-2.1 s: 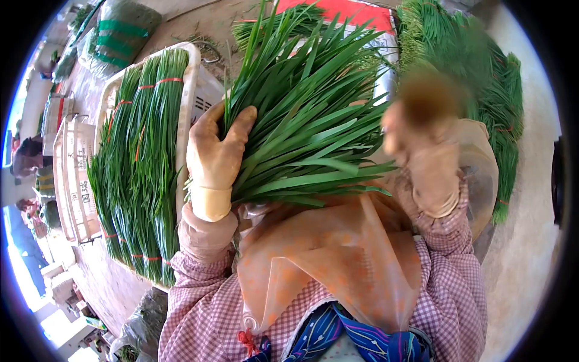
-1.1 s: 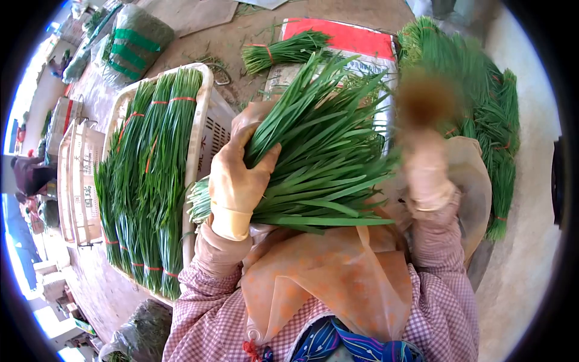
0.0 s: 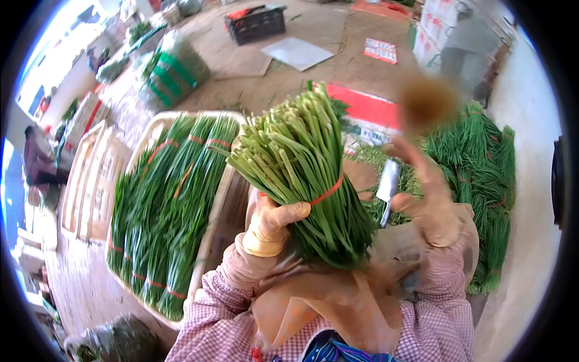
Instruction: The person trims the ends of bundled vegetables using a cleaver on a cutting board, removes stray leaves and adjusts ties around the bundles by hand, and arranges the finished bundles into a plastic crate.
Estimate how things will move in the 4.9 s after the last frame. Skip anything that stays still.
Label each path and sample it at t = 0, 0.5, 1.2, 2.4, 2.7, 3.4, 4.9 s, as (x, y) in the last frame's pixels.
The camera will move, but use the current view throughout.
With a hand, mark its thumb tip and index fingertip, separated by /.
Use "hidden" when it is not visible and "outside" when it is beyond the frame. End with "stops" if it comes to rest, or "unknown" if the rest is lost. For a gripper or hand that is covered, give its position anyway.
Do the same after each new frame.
bundle of garlic chives with red tie: (308, 181) (353, 146) (354, 150) (332, 184) (336, 176) (331, 182) (323, 176)
steel cleaver: (389, 184) (389, 184) (389, 184) (387, 187) (387, 165) (371, 172) (362, 167)
left hand: (304, 211)/(313, 164) (359, 133)/(355, 118) (356, 151)/(359, 136) (338, 181)/(337, 173) (342, 172)/(344, 164) (337, 180)/(336, 162) (346, 187)/(339, 163)
right hand: (377, 207)/(377, 164) (357, 166)/(366, 137) (400, 126)/(396, 130) (389, 210)/(395, 205) (388, 186)/(391, 182) (373, 192)/(375, 194) (370, 184)/(376, 187)

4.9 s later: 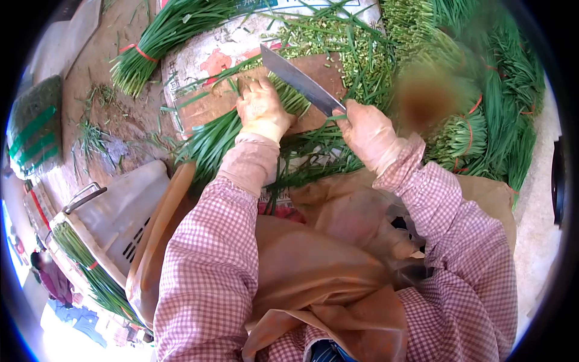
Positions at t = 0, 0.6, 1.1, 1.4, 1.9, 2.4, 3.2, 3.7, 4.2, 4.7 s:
bundle of garlic chives with red tie: (240, 122) (238, 124) (237, 122) (249, 115) (268, 135) outside outside outside outside outside
steel cleaver: (305, 84) (295, 80) (299, 87) (286, 72) (373, 93) (354, 160) stops
left hand: (291, 118)/(259, 79) (290, 114)/(264, 82) (290, 116)/(264, 84) (292, 125)/(260, 72) (289, 140)/(242, 85) outside outside outside/(139, 354) outside outside
right hand: (335, 115)/(348, 116) (321, 107)/(331, 112) (322, 116)/(332, 118) (314, 101)/(317, 100) (375, 119)/(377, 119) (434, 298)/(456, 209) unknown

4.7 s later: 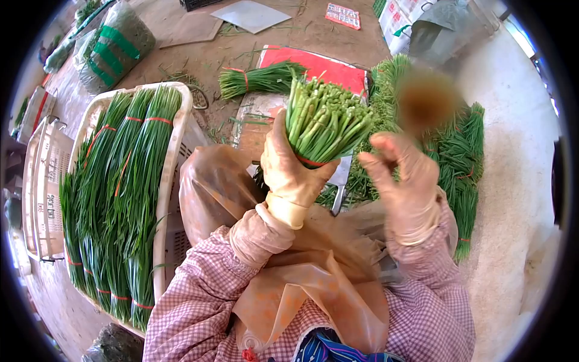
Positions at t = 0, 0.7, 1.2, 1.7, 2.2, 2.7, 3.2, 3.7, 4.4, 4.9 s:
bundle of garlic chives with red tie: (318, 138) (324, 139) (330, 142) (334, 144) (352, 163) (335, 162) (338, 164) (343, 164) (339, 159) (352, 159)
left hand: (335, 159)/(282, 111) (336, 162)/(297, 113) (331, 166)/(305, 115) (330, 166)/(308, 114) (339, 181)/(308, 114) (342, 184)/(349, 145) (355, 192)/(347, 141) (362, 191)/(337, 132) (350, 186)/(325, 131) (362, 182)/(342, 126)
right hand: (362, 157)/(375, 140) (338, 138)/(351, 134) (364, 142)/(370, 143) (429, 131)/(429, 125) (356, 200)/(342, 158) (373, 187)/(382, 152) (421, 134)/(420, 125) (376, 107)/(374, 101) (533, 97)/(530, 90) (413, 163)/(415, 157)

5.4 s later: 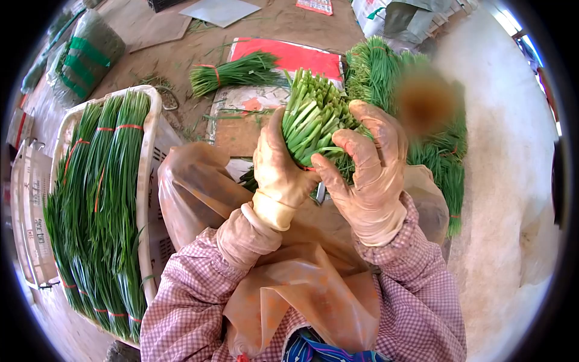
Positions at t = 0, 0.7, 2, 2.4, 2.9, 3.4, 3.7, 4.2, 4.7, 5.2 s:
bundle of garlic chives with red tie: (312, 134) (299, 124) (330, 153) (316, 160) (312, 162) (319, 159) (321, 165) (323, 169) (331, 170) (323, 163)
left hand: (333, 160)/(285, 110) (323, 141)/(274, 110) (323, 179)/(285, 106) (323, 171)/(328, 130) (327, 170)/(323, 129) (326, 167)/(324, 126) (331, 176)/(335, 136) (335, 177)/(342, 145) (341, 176)/(348, 143) (342, 168)/(318, 140)
right hand: (319, 154)/(338, 138) (301, 141)/(316, 116) (328, 186)/(320, 147) (336, 196)/(326, 152) (337, 131)/(346, 127) (435, 184)/(437, 173) (359, 144)/(360, 108) (356, 140)/(352, 113) (411, 114)/(412, 97) (368, 156)/(370, 139)

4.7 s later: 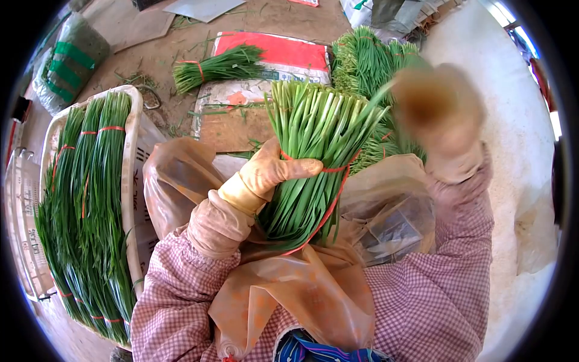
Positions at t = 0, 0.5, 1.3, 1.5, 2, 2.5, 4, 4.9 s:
bundle of garlic chives with red tie: (314, 163) (308, 156) (306, 156) (304, 154) (303, 151) (295, 146) (290, 123) (286, 117)
left hand: (324, 170)/(332, 134) (327, 160)/(302, 132) (330, 162)/(303, 126) (333, 165)/(302, 124) (327, 158)/(293, 123) (317, 152)/(281, 121) (320, 155)/(272, 99) (311, 148)/(249, 104)
right hand: (399, 101)/(399, 83) (353, 147)/(355, 129) (366, 118)/(367, 109) (329, 114)/(336, 108) (390, 105)/(385, 114) (409, 139)/(401, 146) (349, 183)/(360, 165) (297, 159)/(307, 154)

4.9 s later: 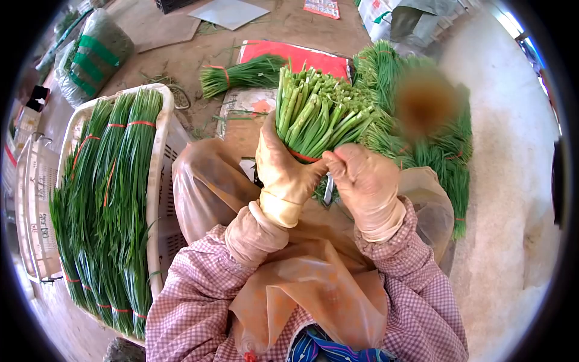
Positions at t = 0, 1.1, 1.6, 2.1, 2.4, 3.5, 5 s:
bundle of garlic chives with red tie: (317, 125) (329, 133) (341, 133) (340, 136) (340, 140) (358, 156) (359, 160)
left hand: (338, 154)/(283, 111) (330, 167)/(295, 113) (339, 166)/(306, 105) (352, 175)/(322, 113) (297, 126)/(332, 114) (321, 132)/(346, 127) (357, 209)/(348, 136)
right hand: (326, 163)/(335, 159) (379, 146)/(385, 133) (392, 187)/(397, 167) (433, 166)/(434, 156) (406, 154)/(414, 134) (424, 144)/(412, 141) (419, 135)/(408, 129)

